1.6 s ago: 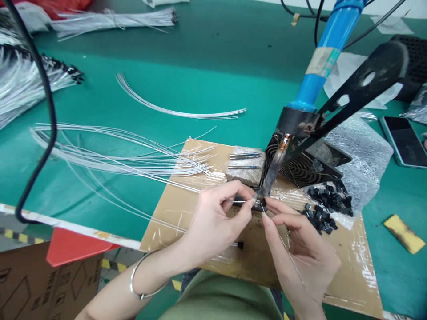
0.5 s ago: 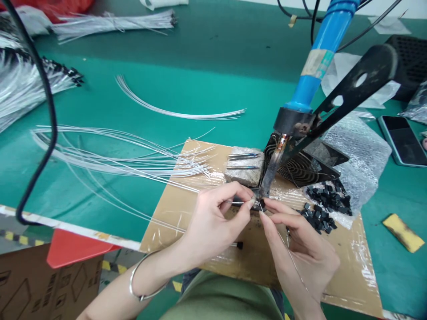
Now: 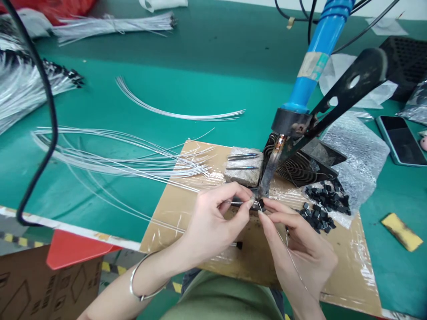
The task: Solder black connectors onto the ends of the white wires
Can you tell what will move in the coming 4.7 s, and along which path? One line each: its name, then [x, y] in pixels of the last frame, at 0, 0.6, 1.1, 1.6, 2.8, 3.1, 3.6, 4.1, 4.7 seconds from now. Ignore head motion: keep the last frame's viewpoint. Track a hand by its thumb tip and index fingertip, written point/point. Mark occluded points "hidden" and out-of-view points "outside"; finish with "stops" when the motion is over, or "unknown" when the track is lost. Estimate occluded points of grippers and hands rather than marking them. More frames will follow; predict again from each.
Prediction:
thin silver solder wire: [286, 251] [287, 251] [287, 250] [311, 236] [262, 268] [260, 267] [259, 267] [259, 265] [283, 241]
white wire pair: hidden hidden hidden hidden hidden hidden hidden [100, 172] [113, 175]
left hand: [247, 201]/[252, 209] [246, 202]/[251, 210] [247, 202]/[252, 210] [237, 210]/[241, 217] [188, 187]/[197, 188] [181, 181]/[185, 177] [171, 176]/[179, 176] [184, 178]/[188, 182] [209, 205]/[208, 213]
right hand: [262, 221]/[264, 222] [261, 220]/[263, 220] [262, 219]/[263, 220] [318, 217]/[305, 219] [239, 244]/[233, 247] [237, 244]/[233, 247] [238, 244]/[233, 248] [237, 243]/[233, 246] [276, 231]/[257, 241]

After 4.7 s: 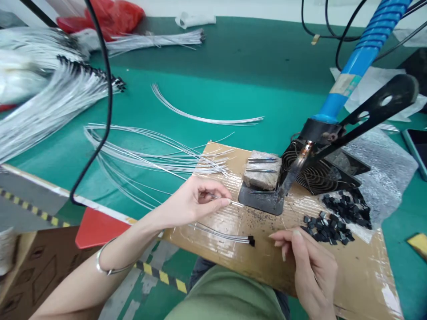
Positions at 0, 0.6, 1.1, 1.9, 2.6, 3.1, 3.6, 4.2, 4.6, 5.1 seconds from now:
thin silver solder wire: [300, 244] [363, 282] [341, 279] [341, 265] [319, 257] [315, 255] [302, 233] [311, 250] [310, 242] [315, 241]
white wire pair: [157, 166] [167, 177] [165, 176] [174, 176] [184, 179] [182, 178] [180, 178] [182, 176] [182, 173] [182, 172]
small black connector: hidden hidden [300, 226] [299, 225] [275, 220] [274, 219] [278, 214] [277, 207] [277, 202] [278, 201]
left hand: [231, 201]/[228, 209] [240, 210]/[238, 218] [254, 213]/[249, 221] [261, 208]/[257, 216] [275, 218]/[269, 226] [276, 218]/[270, 225] [271, 212]/[267, 217] [273, 204]/[269, 211] [274, 200]/[270, 205] [275, 198]/[271, 205]
right hand: [292, 234]/[273, 242] [320, 239]/[317, 237] [308, 234]/[308, 234] [302, 224]/[299, 224] [280, 219]/[277, 218] [280, 217]/[276, 217] [310, 229]/[298, 233] [296, 223]/[296, 240] [294, 216]/[297, 231] [298, 214]/[297, 230]

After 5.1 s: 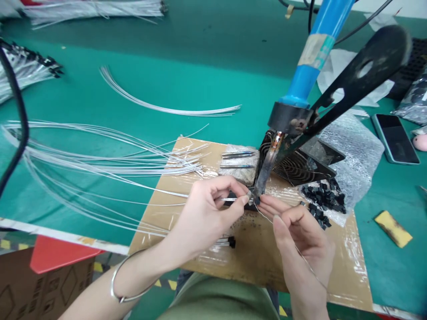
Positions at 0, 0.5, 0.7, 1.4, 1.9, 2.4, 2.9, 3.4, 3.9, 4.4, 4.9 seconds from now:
thin silver solder wire: [292, 242] [292, 243] [292, 243] [290, 244] [290, 244] [290, 245] [288, 244] [287, 245] [287, 246] [286, 248] [285, 250]
right hand: [275, 213]/[275, 231] [275, 213]/[275, 231] [273, 216]/[274, 233] [273, 214]/[274, 232] [272, 215]/[273, 231] [271, 215]/[272, 229] [270, 215]/[273, 231] [270, 215]/[272, 229] [271, 215]/[270, 232] [268, 218]/[270, 232] [267, 218]/[270, 232]

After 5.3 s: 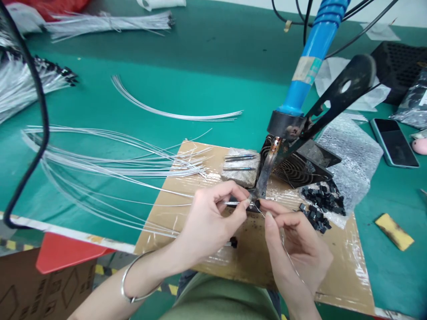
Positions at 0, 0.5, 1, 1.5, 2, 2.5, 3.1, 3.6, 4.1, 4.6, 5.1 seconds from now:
thin silver solder wire: [284, 248] [284, 248] [284, 249] [284, 251] [284, 251] [284, 251] [277, 240] [262, 270] [259, 269] [259, 268] [264, 269]
white wire pair: [135, 182] [130, 182] [133, 182] [130, 182] [130, 182] [127, 182] [115, 192] [88, 218] [75, 203] [75, 203] hidden
small black connector: [255, 204] [255, 204] [255, 205] [255, 206] [255, 206] [255, 206] [250, 215] [231, 243] [231, 242] [232, 239] hidden
left hand: [249, 201]/[250, 208] [247, 202]/[250, 209] [248, 202]/[249, 209] [248, 203]/[249, 210] [246, 203]/[248, 210] [247, 204]/[249, 211] [236, 218]/[244, 226] [178, 225]/[181, 223] [178, 189]/[183, 189] [192, 173]/[195, 177] [187, 179]/[192, 183]
right hand: [268, 217]/[268, 232] [267, 216]/[269, 231] [266, 216]/[268, 229] [265, 217]/[266, 228] [266, 216]/[266, 227] [265, 217]/[264, 226] [256, 219]/[254, 217] [241, 249]/[233, 254] [238, 245]/[232, 251] [239, 245]/[231, 251] [240, 249]/[237, 246]

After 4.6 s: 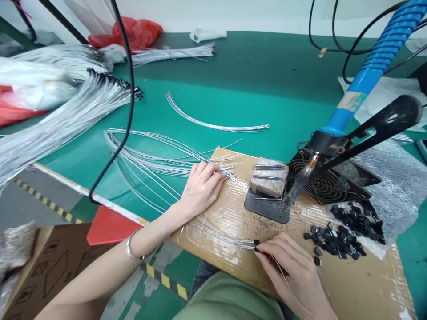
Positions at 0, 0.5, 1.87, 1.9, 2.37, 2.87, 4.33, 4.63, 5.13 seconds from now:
thin silver solder wire: [284, 277] [290, 279] [369, 302] [367, 300] [353, 281] [327, 264] hidden [316, 263] [314, 257]
white wire pair: hidden [164, 165] [183, 178] [183, 178] [184, 178] [185, 177] [187, 179] [189, 177] [192, 176]
small black connector: hidden hidden [310, 236] [310, 236] [309, 235] [283, 224] [284, 219] [286, 215] [285, 211]
left hand: [223, 176]/[225, 180] [223, 180]/[227, 185] [272, 225]/[266, 232] [272, 224]/[266, 232] [273, 224]/[268, 231] [275, 220]/[269, 226] [280, 215]/[274, 221] [281, 213]/[275, 219] [281, 206]/[278, 213]
right hand: [263, 251]/[256, 254] [265, 255]/[263, 250] [316, 243]/[316, 242] [316, 243]/[315, 243] [310, 234]/[309, 231] [287, 223]/[285, 219] unknown

